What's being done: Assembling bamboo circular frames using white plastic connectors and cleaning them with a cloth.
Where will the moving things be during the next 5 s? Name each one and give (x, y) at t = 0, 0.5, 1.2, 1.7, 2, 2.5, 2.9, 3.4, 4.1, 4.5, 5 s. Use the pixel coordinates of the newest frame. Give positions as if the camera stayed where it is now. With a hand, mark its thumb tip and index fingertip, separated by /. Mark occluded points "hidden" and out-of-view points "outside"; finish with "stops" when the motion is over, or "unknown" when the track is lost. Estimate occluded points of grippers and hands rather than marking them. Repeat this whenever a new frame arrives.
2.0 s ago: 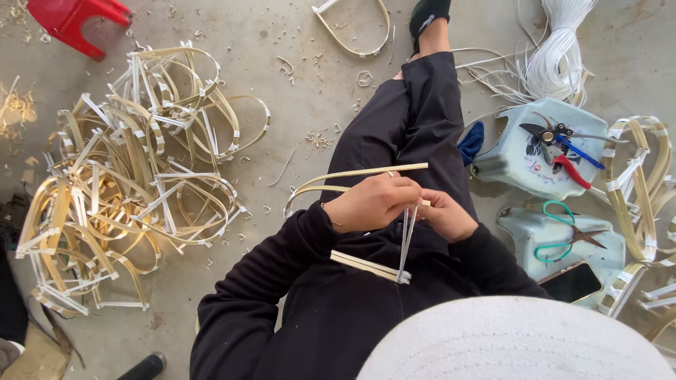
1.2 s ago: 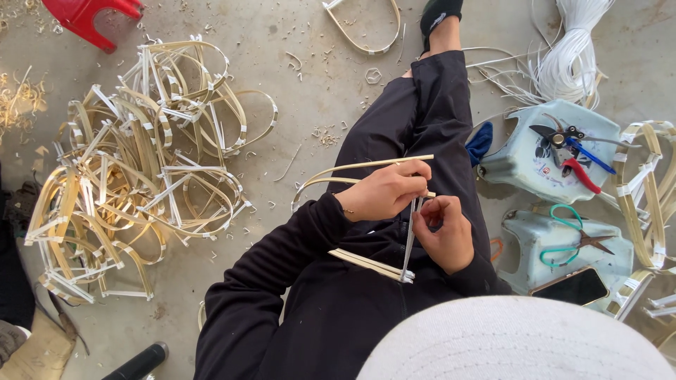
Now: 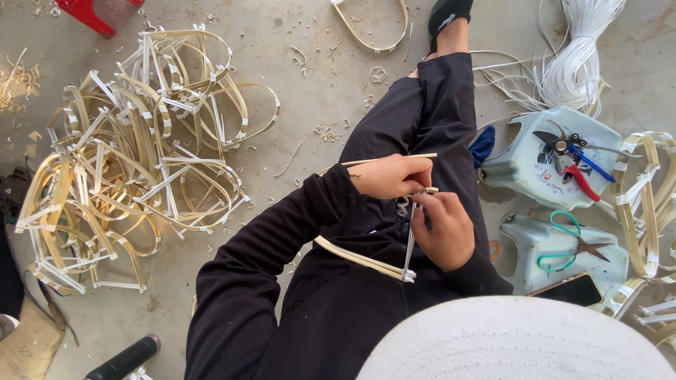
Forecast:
left hand: (420, 190)/(422, 186) (415, 188)/(418, 187) (417, 189)/(415, 187) (416, 192)/(419, 189) (419, 194)/(421, 191) (415, 190)/(421, 186) (420, 195)/(422, 192) (422, 203)/(425, 200) (412, 189)/(419, 184) (412, 193)/(420, 185) (415, 195)/(423, 188)
right hand: (416, 210)/(416, 198) (404, 195)/(402, 193) (412, 194)/(413, 193) (412, 194)/(413, 192) (420, 201)/(436, 203) (430, 217)/(438, 213) (456, 205)/(453, 212) (436, 184)/(445, 182) (430, 213)/(430, 188) (434, 201)/(433, 185) (430, 226)/(430, 219)

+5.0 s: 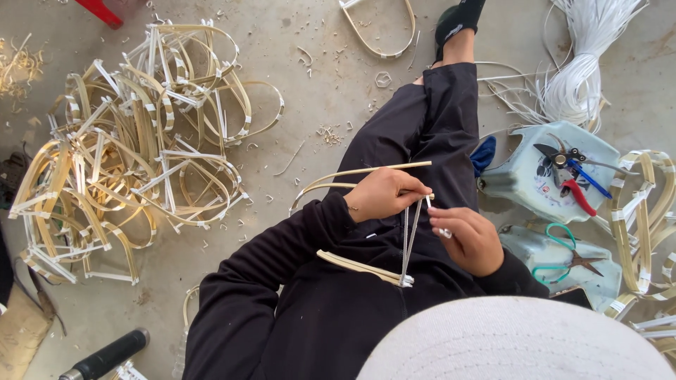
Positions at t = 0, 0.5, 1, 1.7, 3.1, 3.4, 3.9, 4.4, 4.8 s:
left hand: (422, 197)/(429, 191) (421, 195)/(414, 190) (418, 205)/(416, 201) (420, 204)/(412, 201) (420, 203)/(411, 200) (412, 199)/(414, 197) (411, 199)/(412, 195) (413, 202)/(412, 198) (419, 195)/(412, 191)
right hand: (435, 229)/(435, 221) (433, 235)/(429, 227) (427, 187)/(415, 172) (479, 193)/(451, 190) (426, 200)/(425, 196) (423, 208)/(418, 202) (418, 211)/(420, 202) (415, 207)/(422, 189) (413, 210)/(426, 186)

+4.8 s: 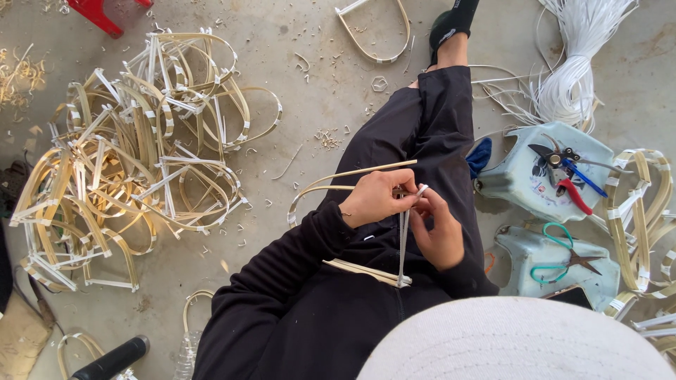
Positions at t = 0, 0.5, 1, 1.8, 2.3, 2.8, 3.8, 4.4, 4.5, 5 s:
bamboo loop frame with white bindings: (356, 223) (359, 223) (360, 223) (360, 220) (358, 222) (363, 213) (399, 187) (334, 195) (339, 203) (353, 217)
green-handled scissors: (567, 256) (567, 256) (567, 256) (567, 256) (567, 256) (567, 256) (572, 267) (562, 257) (554, 254) (540, 242)
left hand: (417, 197)/(411, 192) (419, 206)/(413, 201) (413, 202)/(416, 196) (409, 204)/(417, 197) (408, 203)/(415, 198) (413, 196)/(408, 193) (390, 120)/(405, 106) (395, 150)/(407, 148) (398, 155)/(411, 150) (401, 169)/(409, 157)
right hand: (411, 212)/(424, 187) (424, 191)/(416, 185) (428, 200)/(420, 189) (413, 208)/(408, 200) (414, 203)/(414, 200) (412, 209)/(420, 211) (552, 252)/(594, 269) (536, 253)/(581, 268) (531, 254)/(568, 266) (526, 239)/(534, 232)

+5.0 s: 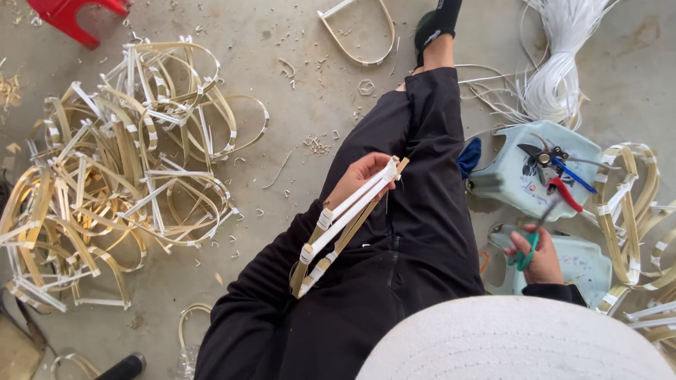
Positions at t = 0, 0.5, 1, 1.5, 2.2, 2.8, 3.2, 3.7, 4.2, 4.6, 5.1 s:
bamboo loop frame with white bindings: (343, 227) (365, 239) (373, 244) (350, 210) (343, 219) (354, 240) (357, 239) (356, 239) (353, 241) stops
green-handled scissors: (531, 237) (427, 230) (435, 219) (527, 189) (534, 174) stops
left hand: (389, 176)/(396, 163) (397, 163)/(399, 162) (405, 169)/(407, 167) (377, 165)/(379, 157) (369, 159)/(377, 155) (390, 221)/(397, 206) (405, 234)/(395, 216) (400, 227)/(397, 218) (401, 224)/(399, 216) stops
right hand: (518, 235)/(525, 227) (439, 212)/(404, 221) (441, 202)/(415, 217) (513, 194)/(530, 172) (401, 206)/(389, 187) (406, 214)/(406, 209) (418, 213)/(410, 210) (454, 201)/(449, 196) (408, 227)/(408, 191) (405, 225)/(394, 204) (424, 216)/(416, 200)

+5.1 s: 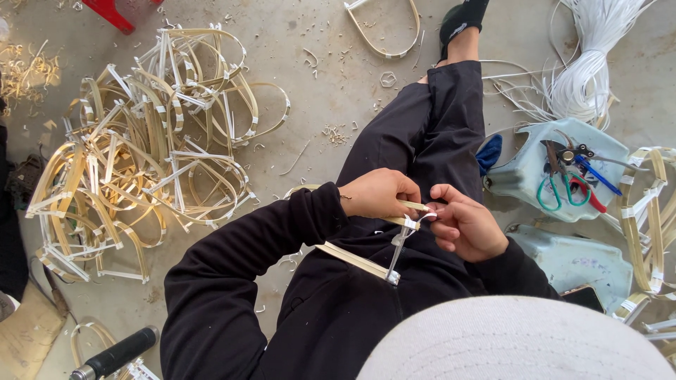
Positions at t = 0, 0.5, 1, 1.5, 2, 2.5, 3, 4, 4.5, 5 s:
left hand: (417, 217)/(412, 210) (415, 218)/(411, 211) (410, 208)/(401, 191) (405, 200)/(413, 196) (413, 205)/(413, 199) (414, 205)/(414, 199) (406, 204)/(419, 201) (405, 209)/(407, 203) (405, 203)/(411, 198) (407, 211)/(410, 208)
right hand: (438, 212)/(432, 195) (430, 214)/(430, 206) (424, 218)/(422, 201) (427, 224)/(422, 203) (418, 230)/(423, 209) (418, 235)/(416, 214) (433, 236)/(427, 225) (405, 211)/(399, 199) (413, 207)/(421, 201) (436, 211)/(442, 227)

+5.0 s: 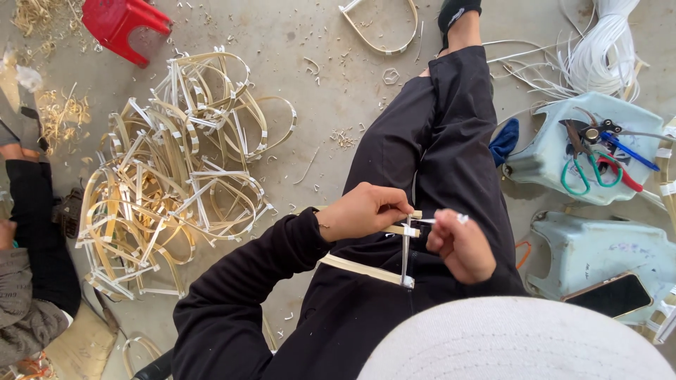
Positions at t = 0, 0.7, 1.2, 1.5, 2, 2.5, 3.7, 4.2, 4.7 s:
bamboo loop frame with white bindings: (364, 245) (361, 240) (359, 236) (359, 227) (355, 239) (348, 242) (352, 235) stops
left hand: (404, 215)/(408, 212) (413, 213)/(420, 201) (406, 205)/(413, 197) (410, 196)/(405, 189) (406, 212)/(400, 200) (404, 211)/(397, 205) (395, 202)/(394, 198) stops
right hand: (439, 211)/(447, 226) (422, 214)/(430, 211) (426, 246)/(418, 236) (421, 227)/(405, 212) (418, 203)/(406, 214) (433, 179)/(425, 176) (411, 199)/(406, 194) (404, 209)/(406, 197) (416, 203)/(420, 193)

